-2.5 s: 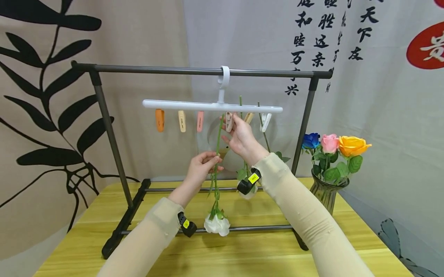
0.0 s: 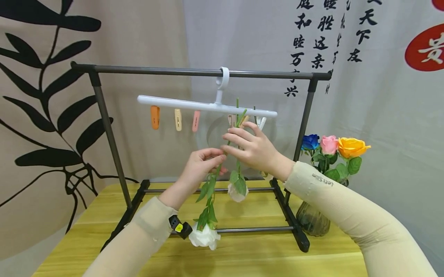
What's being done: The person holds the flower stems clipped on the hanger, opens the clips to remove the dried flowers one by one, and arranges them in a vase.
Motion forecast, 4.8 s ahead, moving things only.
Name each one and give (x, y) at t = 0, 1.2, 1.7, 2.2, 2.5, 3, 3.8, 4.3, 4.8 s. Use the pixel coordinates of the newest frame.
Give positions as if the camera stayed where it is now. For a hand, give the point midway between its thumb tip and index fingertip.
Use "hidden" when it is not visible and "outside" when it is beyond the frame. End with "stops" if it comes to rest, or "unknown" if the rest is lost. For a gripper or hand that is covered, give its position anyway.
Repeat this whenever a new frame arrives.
white rose: (210, 206) (228, 191) (227, 171) (266, 120) (303, 89) (344, 74) (334, 112) (320, 123) (299, 131)
left hand: (222, 156) (224, 133) (234, 129) (236, 132) stops
right hand: (223, 145) (268, 140) (287, 138) (303, 136) (310, 135) (324, 138) (317, 166) (315, 170) (313, 173)

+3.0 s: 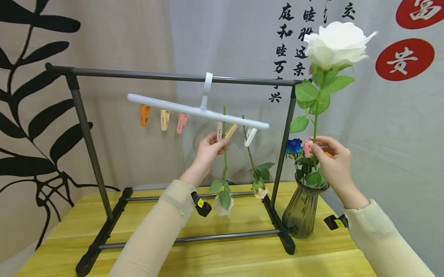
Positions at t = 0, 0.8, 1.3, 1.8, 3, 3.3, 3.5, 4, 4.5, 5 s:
white rose: (323, 82) (315, 117) (303, 128) (284, 135) (290, 134) (288, 137) (287, 139) (288, 141) (284, 152) (285, 156)
right hand: (307, 142) (301, 168) (300, 173) (298, 176) (303, 176) (301, 176) (300, 176) (302, 167) (304, 181) (300, 161)

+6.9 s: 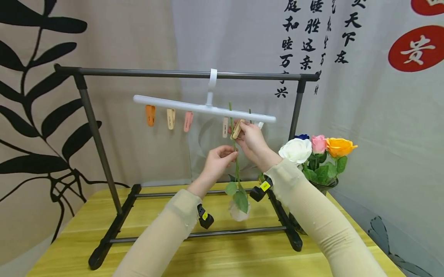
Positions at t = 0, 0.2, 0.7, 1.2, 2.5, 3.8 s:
large pale pink rose: (239, 188) (239, 189) (237, 210) (234, 208) (230, 213) (280, 141)
left hand: (234, 152) (233, 153) (234, 172) (229, 169) (233, 163) (246, 144)
right hand: (234, 122) (233, 122) (236, 119) (235, 125) (232, 162) (302, 113)

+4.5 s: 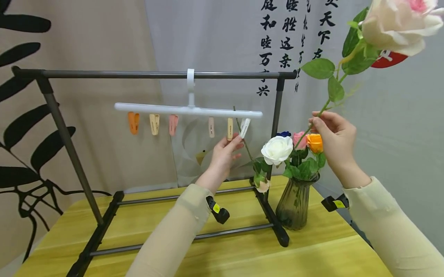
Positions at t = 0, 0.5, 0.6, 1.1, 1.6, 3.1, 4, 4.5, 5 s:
large pale pink rose: (361, 55) (354, 76) (355, 81) (351, 108) (331, 128) (310, 147) (310, 157) stops
small peach rose: (259, 174) (254, 181) (255, 181) (255, 184) (257, 187) (259, 188) (257, 190) (259, 189) (265, 191)
left hand: (236, 135) (237, 136) (237, 136) (236, 138) (237, 140) (236, 143) (235, 145) (235, 146) (242, 150)
right hand: (308, 117) (315, 138) (317, 142) (313, 159) (305, 171) (299, 176) (302, 175) (316, 168) (252, 141)

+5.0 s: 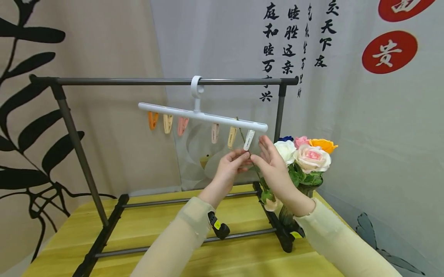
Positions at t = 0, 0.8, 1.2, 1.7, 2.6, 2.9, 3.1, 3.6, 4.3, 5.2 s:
small peach rose: (267, 194) (256, 193) (251, 197) (235, 213) (209, 228) (207, 227) (205, 225) (198, 226) (191, 237) (198, 190)
white hanger with clips: (200, 115) (194, 114) (197, 115) (198, 115) (196, 114) (188, 114) stops
left hand: (245, 153) (244, 157) (243, 163) (236, 180) (215, 189) (212, 188) (210, 185) (206, 188) (209, 195) (236, 191)
right hand: (254, 144) (240, 130) (241, 128) (242, 129) (240, 132) (220, 156) (211, 171) (204, 183) (208, 187) (230, 171)

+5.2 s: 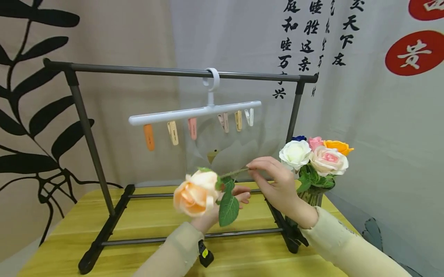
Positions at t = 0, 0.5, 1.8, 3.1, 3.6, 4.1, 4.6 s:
small peach rose: (212, 187) (293, 157) (403, 122) (367, 160) (370, 175) (348, 155) (353, 163)
left hand: (247, 189) (297, 194) (309, 190) (307, 193) stops
right hand: (244, 170) (282, 179) (347, 168) (324, 184) (330, 182) (321, 178) (330, 182)

